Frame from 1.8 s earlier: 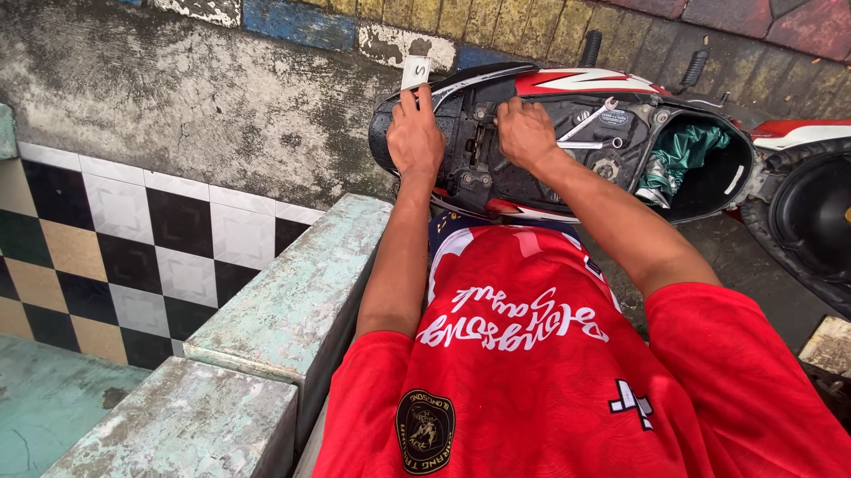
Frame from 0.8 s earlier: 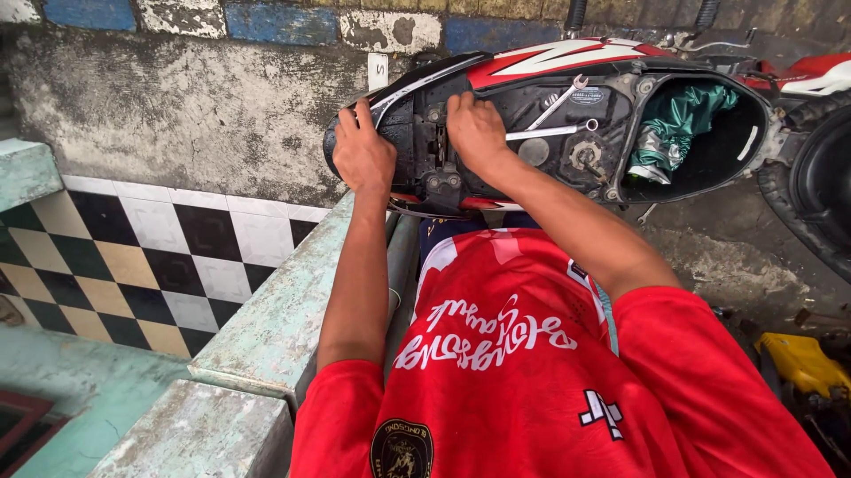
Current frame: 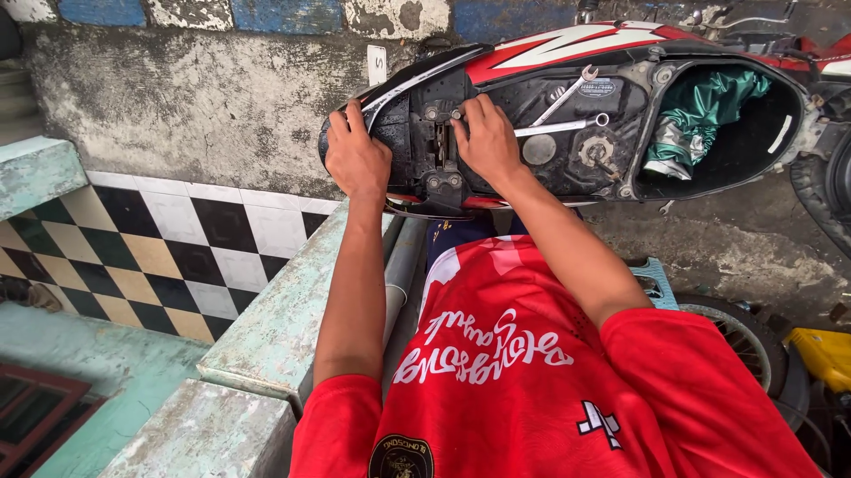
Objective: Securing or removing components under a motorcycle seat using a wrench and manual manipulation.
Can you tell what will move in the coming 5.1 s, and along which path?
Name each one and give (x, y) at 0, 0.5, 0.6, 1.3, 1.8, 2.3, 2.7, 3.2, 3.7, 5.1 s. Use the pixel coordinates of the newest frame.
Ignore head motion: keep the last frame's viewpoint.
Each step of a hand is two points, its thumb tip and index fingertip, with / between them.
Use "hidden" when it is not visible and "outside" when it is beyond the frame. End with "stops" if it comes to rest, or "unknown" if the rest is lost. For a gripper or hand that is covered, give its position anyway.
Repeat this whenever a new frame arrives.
right hand: (455, 118)/(462, 112) (468, 120)/(470, 112) (467, 119)/(469, 112) (461, 120)/(463, 112) (461, 118)/(466, 110) (463, 117)/(461, 96) (458, 115)/(457, 108) (459, 115)/(459, 107) (454, 113)/(462, 108) (538, 168)/(545, 159)

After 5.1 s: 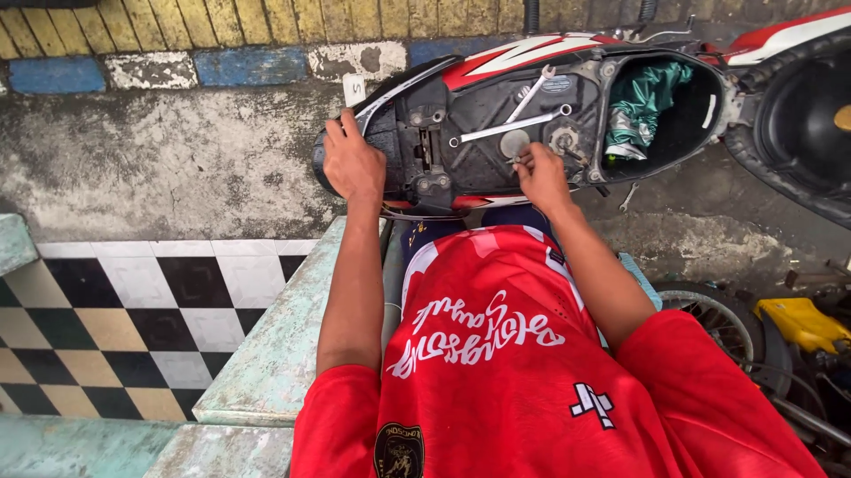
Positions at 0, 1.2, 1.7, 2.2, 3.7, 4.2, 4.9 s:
long silver offset ring wrench: (511, 127) (496, 141) (492, 147) (458, 159) (445, 71) (518, 78) (580, 134)
left hand: (356, 141)/(346, 112) (361, 152)/(349, 117) (360, 148)/(347, 115) (360, 149)/(345, 116) (355, 150)/(346, 115) (368, 154)/(349, 124) (367, 151)/(348, 114)
right hand: (517, 163)/(522, 154) (485, 139)/(484, 136) (476, 142)/(472, 134) (448, 151)/(442, 154) (431, 86)/(457, 77) (493, 84)/(506, 87) (573, 129)/(572, 132)

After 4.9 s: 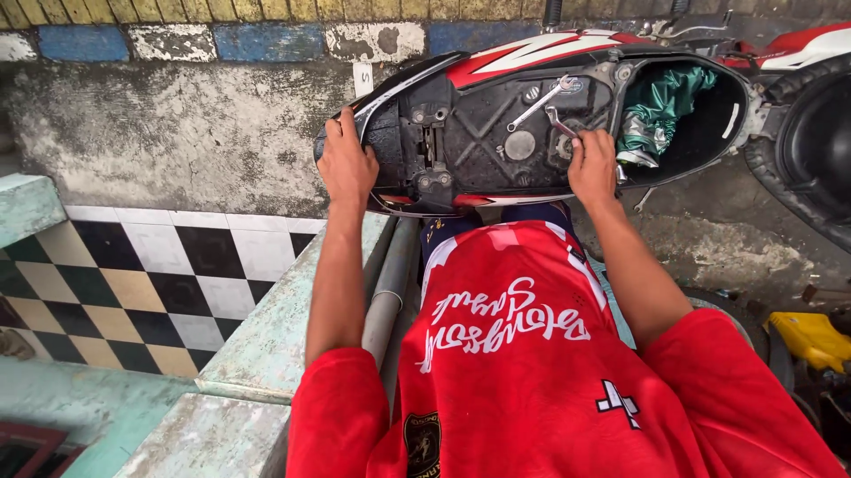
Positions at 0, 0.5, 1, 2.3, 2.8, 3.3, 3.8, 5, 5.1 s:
long silver offset ring wrench: (585, 145) (500, 125) (482, 98) (504, 171) (573, 130) (535, 146) (505, 140) (469, 116) (471, 118)
left hand: (367, 151)/(348, 114) (367, 152)/(348, 116) (364, 151)/(347, 119) (366, 147)/(346, 110) (363, 145)/(346, 111) (361, 143)/(344, 110) (360, 141)/(345, 109) stops
right hand: (578, 140)/(577, 142) (469, 132)/(473, 127) (451, 112)/(454, 106) (492, 162)/(491, 169) (560, 116)/(565, 116) (502, 154)/(514, 137) (484, 142)/(482, 129) (437, 120)/(448, 113) (440, 119)/(450, 114)

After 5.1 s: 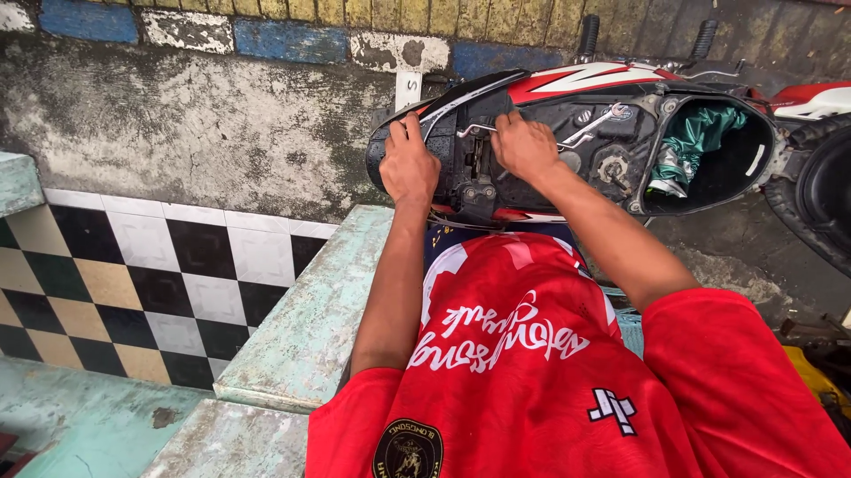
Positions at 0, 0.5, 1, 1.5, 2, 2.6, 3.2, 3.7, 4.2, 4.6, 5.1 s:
long silver offset ring wrench: (525, 137) (527, 133) (529, 129) (524, 136) (527, 129) (528, 131) (567, 107) (503, 192) (475, 187) (554, 167) (562, 94)
right hand: (494, 135)/(505, 131) (495, 139)/(507, 131) (499, 133)/(505, 127) (504, 140)/(504, 132) (502, 135)/(508, 130) (503, 139)/(510, 135) (524, 127)/(530, 118) (503, 160)/(494, 175) (490, 163)/(475, 172) (527, 155)/(527, 152) (519, 123)/(522, 117)

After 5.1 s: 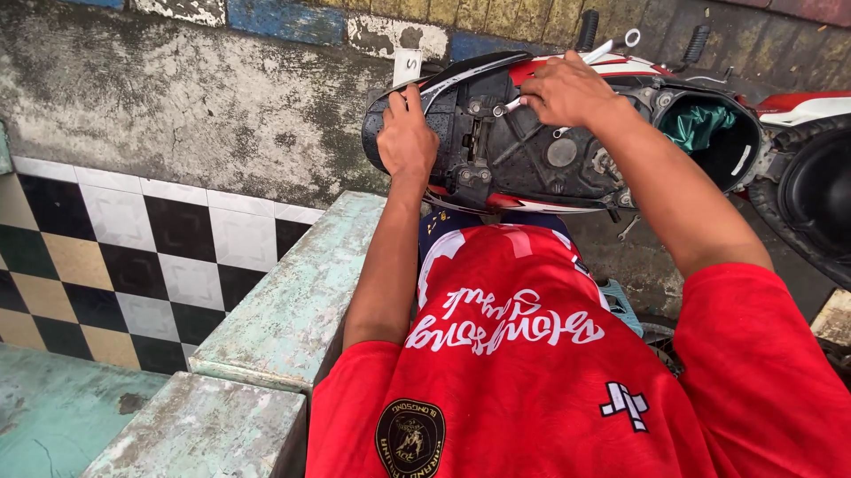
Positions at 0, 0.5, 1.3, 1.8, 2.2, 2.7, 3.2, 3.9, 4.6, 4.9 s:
long silver offset ring wrench: (566, 73) (527, 154) (562, 125) (558, 54) (564, 72) (480, 167) (563, 128) (564, 66) (491, 169) (560, 133)
right hand: (522, 101)/(524, 96) (513, 132)/(509, 143) (532, 123)/(531, 119) (517, 94)/(524, 89) (521, 97)/(519, 100) (490, 140)/(477, 150) (525, 126)/(527, 125) (516, 100)/(517, 95) (502, 136)/(484, 153) (528, 115)/(524, 110)

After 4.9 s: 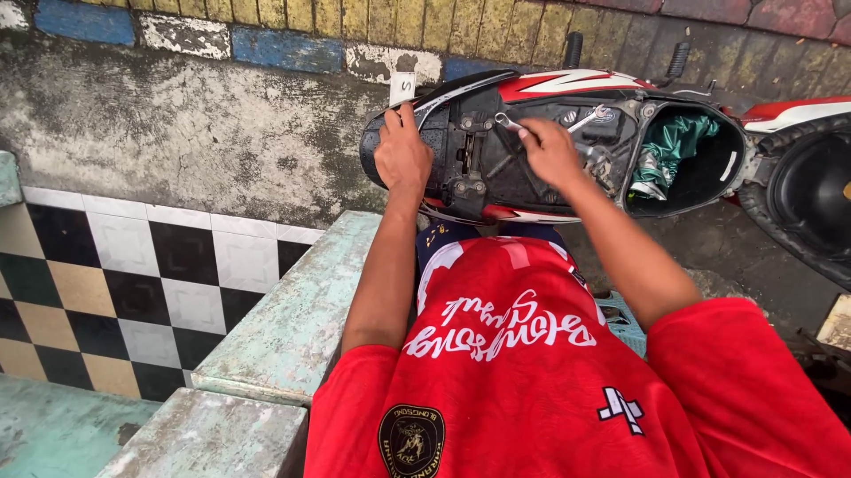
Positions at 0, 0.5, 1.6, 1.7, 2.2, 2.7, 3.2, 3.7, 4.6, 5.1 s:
long silver offset ring wrench: (552, 146) (547, 79) (525, 182) (541, 162) (546, 76) (550, 91) (475, 179) (556, 120) (526, 150) (522, 193)
right hand: (520, 131)/(516, 126) (513, 114)/(505, 111) (505, 151)/(500, 162) (506, 145)/(508, 149) (498, 120)/(507, 109) (495, 120)/(511, 125) (490, 144)/(476, 155) (510, 125)/(509, 122) (497, 133)/(495, 144) (494, 162)/(493, 167)

